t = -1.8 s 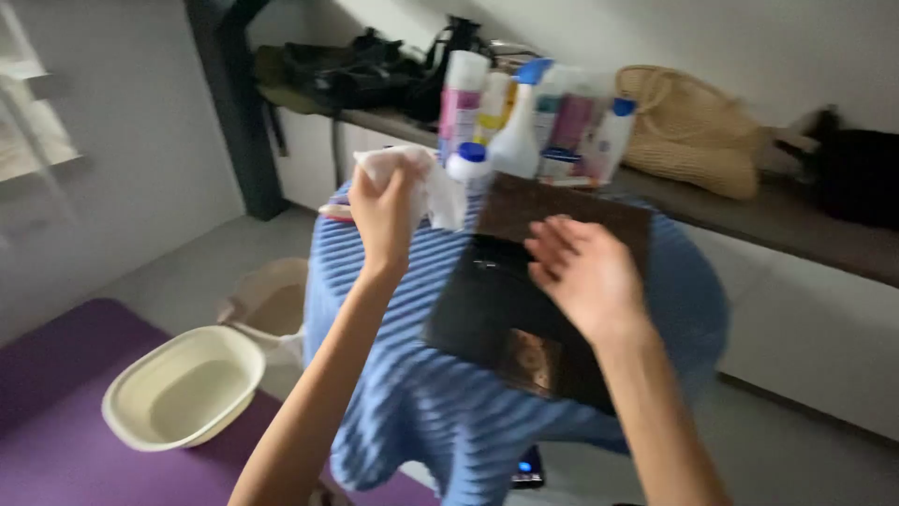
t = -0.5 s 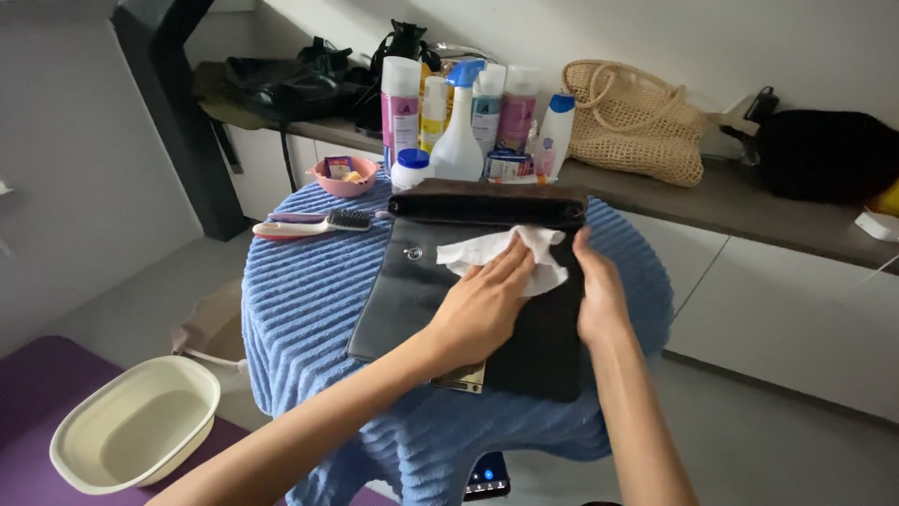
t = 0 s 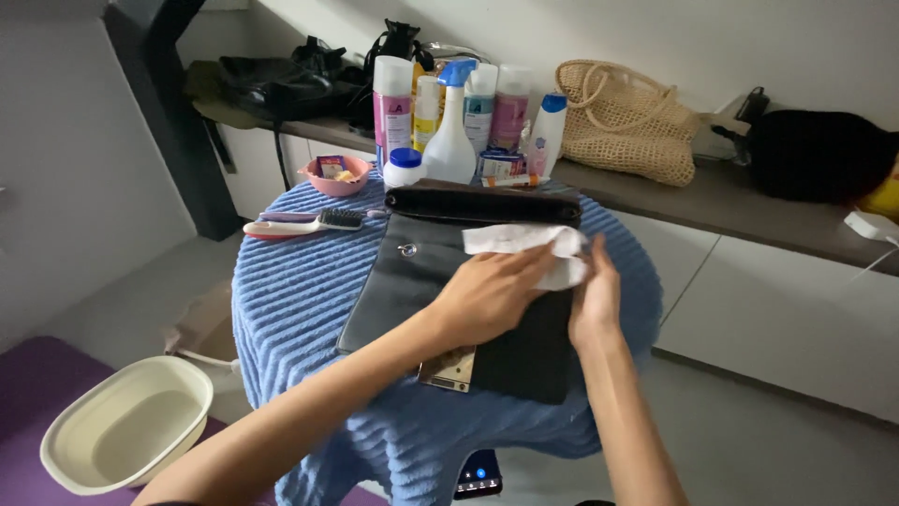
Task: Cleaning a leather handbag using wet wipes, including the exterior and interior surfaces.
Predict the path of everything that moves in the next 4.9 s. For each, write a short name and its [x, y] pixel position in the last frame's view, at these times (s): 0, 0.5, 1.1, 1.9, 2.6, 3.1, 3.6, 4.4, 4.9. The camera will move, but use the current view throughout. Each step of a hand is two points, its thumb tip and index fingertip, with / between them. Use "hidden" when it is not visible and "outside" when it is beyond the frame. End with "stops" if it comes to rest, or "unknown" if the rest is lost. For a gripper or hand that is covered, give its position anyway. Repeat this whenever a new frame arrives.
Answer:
black and brown leather handbag with chain strap: [468, 281] [481, 285] [486, 285] [488, 286] [484, 269] [488, 270] [490, 270] [496, 270] [497, 266]
white wet wipe: [531, 250] [466, 240] [516, 244] [398, 257] [543, 276] [546, 313] [506, 320] [392, 309] [399, 317]
left hand: [543, 288]/[559, 255] [459, 266]/[485, 238] [506, 270]/[532, 242] [454, 275]/[418, 251] [583, 351]/[594, 299] [595, 406]/[596, 343] [561, 409]/[542, 334] [446, 375]/[423, 306] [448, 383]/[430, 317]
right hand: [596, 240]/[570, 235] [607, 239]/[563, 243] [609, 252]/[580, 252] [567, 246]/[545, 254] [618, 243]/[545, 250] [628, 251]/[548, 249] [596, 245]/[558, 247] [549, 271]/[536, 272] [553, 270]/[539, 271]

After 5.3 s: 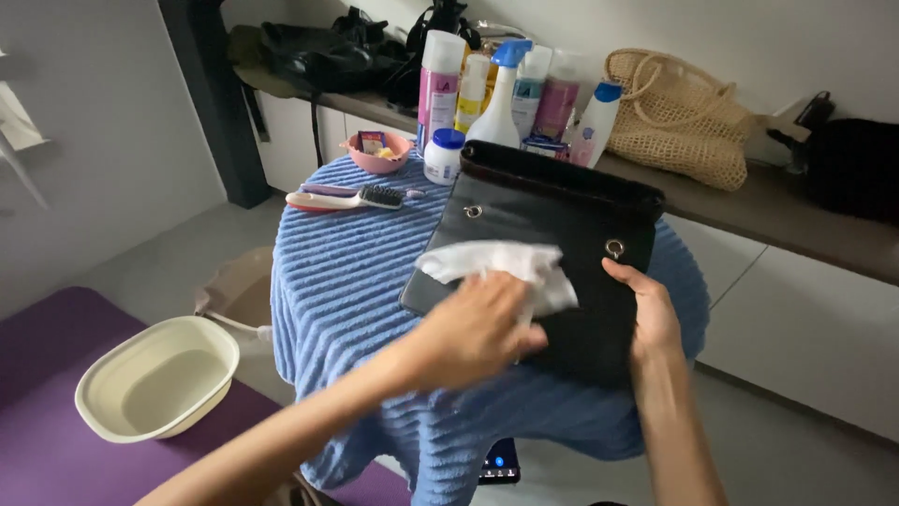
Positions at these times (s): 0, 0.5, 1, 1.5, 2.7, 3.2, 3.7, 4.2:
black and brown leather handbag with chain strap: [541, 256] [536, 257] [543, 264] [531, 250] [530, 257] [532, 273] [540, 274] [537, 265]
white wet wipe: [500, 270] [555, 252] [510, 211] [606, 278] [587, 229] [462, 224] [460, 255] [459, 311]
left hand: [545, 345]/[527, 294] [591, 339]/[595, 292] [540, 256]/[537, 233] [625, 383]/[632, 325] [623, 292]/[626, 248] [512, 270]/[486, 224] [480, 293]/[487, 271] [476, 375]/[501, 334]
right hand: [594, 271]/[591, 265] [623, 244]/[599, 249] [652, 238]/[608, 245] [658, 252]/[610, 250] [655, 253]/[618, 246] [646, 301]/[643, 262] [569, 424]/[548, 342] [499, 382]/[490, 325]

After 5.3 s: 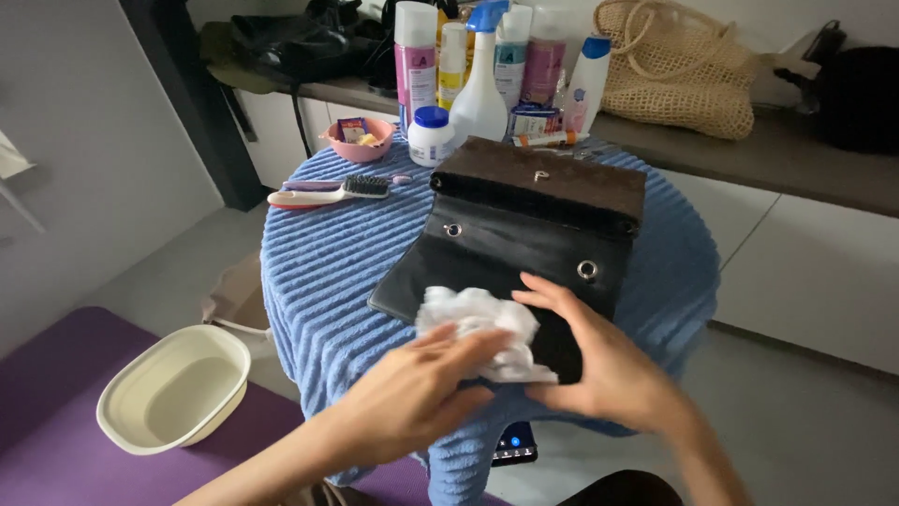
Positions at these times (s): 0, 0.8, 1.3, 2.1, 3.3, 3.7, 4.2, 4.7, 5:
black and brown leather handbag with chain strap: [520, 246] [528, 213] [496, 221] [502, 235] [508, 242] stops
white wet wipe: [482, 326] [313, 166] [595, 194] [551, 228] [472, 197] [444, 182] [392, 153] [415, 181] [403, 209]
left hand: [490, 395]/[510, 340] [292, 176]/[305, 165] [588, 252]/[595, 194] [503, 269]/[536, 232] [489, 239]/[478, 187] [462, 237]/[448, 184] [448, 176]/[423, 123] [482, 249]/[454, 186] [472, 280]/[439, 216]
right hand: [529, 396]/[521, 284] [566, 251]/[556, 266] [623, 209]/[574, 184] [628, 221]/[559, 181] [566, 244]/[550, 226] [567, 238]/[560, 218] [541, 241]/[527, 206] [564, 237]/[562, 221] [572, 230]/[560, 223]

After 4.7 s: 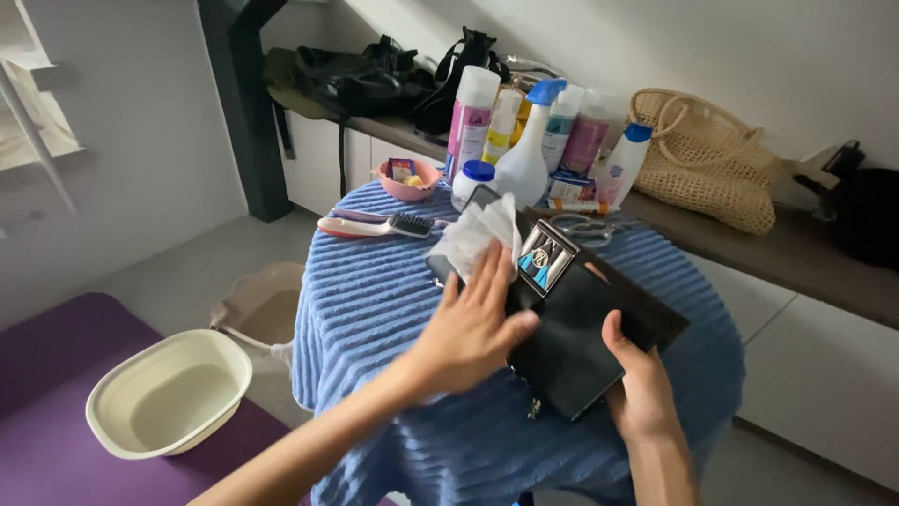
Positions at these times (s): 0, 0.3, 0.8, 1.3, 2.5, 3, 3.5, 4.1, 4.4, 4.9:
black and brown leather handbag with chain strap: [559, 306] [555, 302] [564, 305] [567, 304] [566, 311] [566, 299] [560, 293] [577, 276] [571, 254] [571, 239]
white wet wipe: [478, 236] [459, 259] [480, 252] [511, 296] [494, 270] [502, 309] [536, 316] [561, 292] [654, 289] [665, 208]
left hand: [536, 312]/[510, 245] [519, 340]/[490, 271] [532, 299]/[521, 275] [585, 365]/[554, 319] [549, 305]/[542, 296] [573, 386]/[551, 300] [619, 416]/[592, 308] [582, 329]/[595, 265] [682, 351]/[744, 291] [686, 246]/[709, 195]
right hand: [615, 313]/[607, 294] [623, 307]/[605, 295] [642, 294]/[604, 295] [637, 304]/[611, 306] [624, 307]/[607, 315] [637, 308]/[618, 297] [624, 333]/[584, 301] [655, 306]/[578, 304] [782, 270]/[674, 272] [696, 251]/[640, 235]

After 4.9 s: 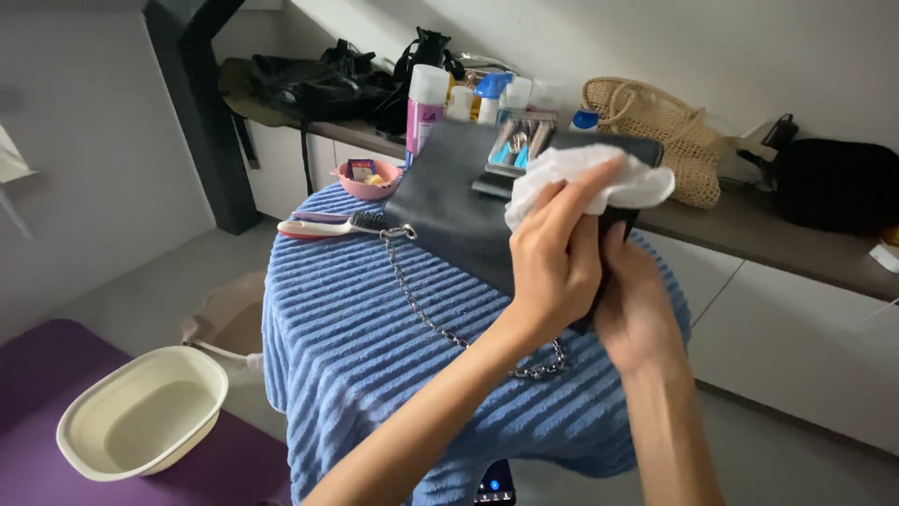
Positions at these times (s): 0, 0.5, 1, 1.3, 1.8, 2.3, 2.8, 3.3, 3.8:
black and brown leather handbag with chain strap: [513, 218] [589, 192] [594, 206] [595, 213] [585, 212] [588, 212] [577, 212] [579, 227] [567, 224]
white wet wipe: [583, 180] [448, 156] [457, 166] [511, 163] [443, 215] [460, 206] [469, 228] [516, 193] [626, 232]
left hand: [605, 213]/[616, 164] [457, 186]/[475, 135] [501, 203]/[491, 154] [501, 205]/[529, 163] [485, 198]/[461, 187] [517, 243]/[485, 211] [550, 254]/[516, 232] [569, 231]/[548, 201] [647, 305]/[641, 266]
right hand: [620, 218]/[575, 209] [712, 181]/[684, 170] [712, 168]/[692, 158] [707, 169]/[692, 157] [697, 167]/[686, 152] [699, 165]/[689, 153] [686, 168]/[676, 156] [699, 170]/[670, 172] [698, 189]/[663, 199]

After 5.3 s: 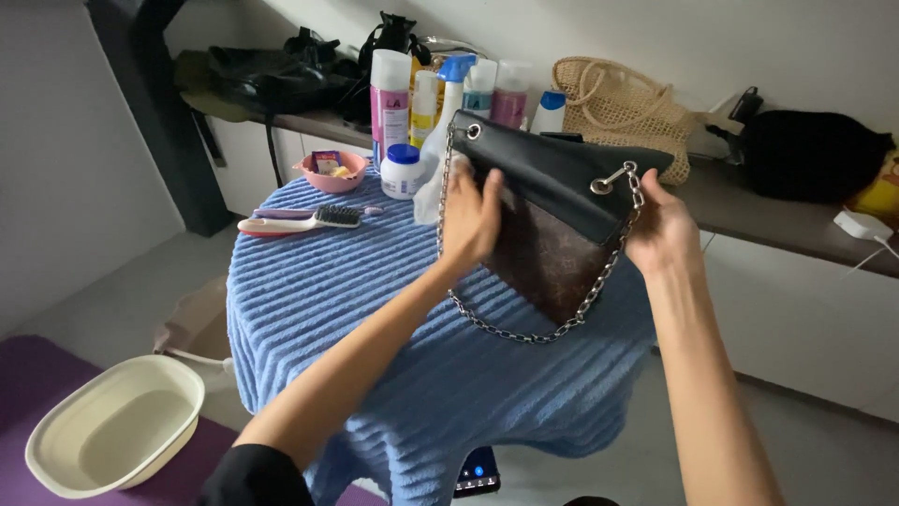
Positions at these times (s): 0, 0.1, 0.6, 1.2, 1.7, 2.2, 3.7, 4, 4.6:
black and brown leather handbag with chain strap: [551, 214] [552, 213] [544, 230] [556, 225] [552, 219] [535, 239] [542, 228] [551, 241] [518, 249]
white wet wipe: [434, 194] [473, 193] [429, 172] [502, 204] [498, 191] [470, 204] [430, 262] [490, 288] hidden
left hand: [497, 168]/[463, 164] [543, 213]/[530, 220] [491, 181]/[460, 161] [551, 225]/[529, 207] [549, 208]/[531, 199] [522, 232]/[495, 224] [467, 354]/[438, 329] [512, 280]/[516, 288] [522, 92]/[516, 96]
right hand: [649, 164]/[621, 165] [650, 166]/[625, 165] [637, 223]/[620, 226] [623, 201]/[622, 198] [620, 184]/[594, 191] [621, 173]/[620, 197] [583, 217]/[610, 188] [597, 232]/[599, 221] [640, 243]/[605, 226]

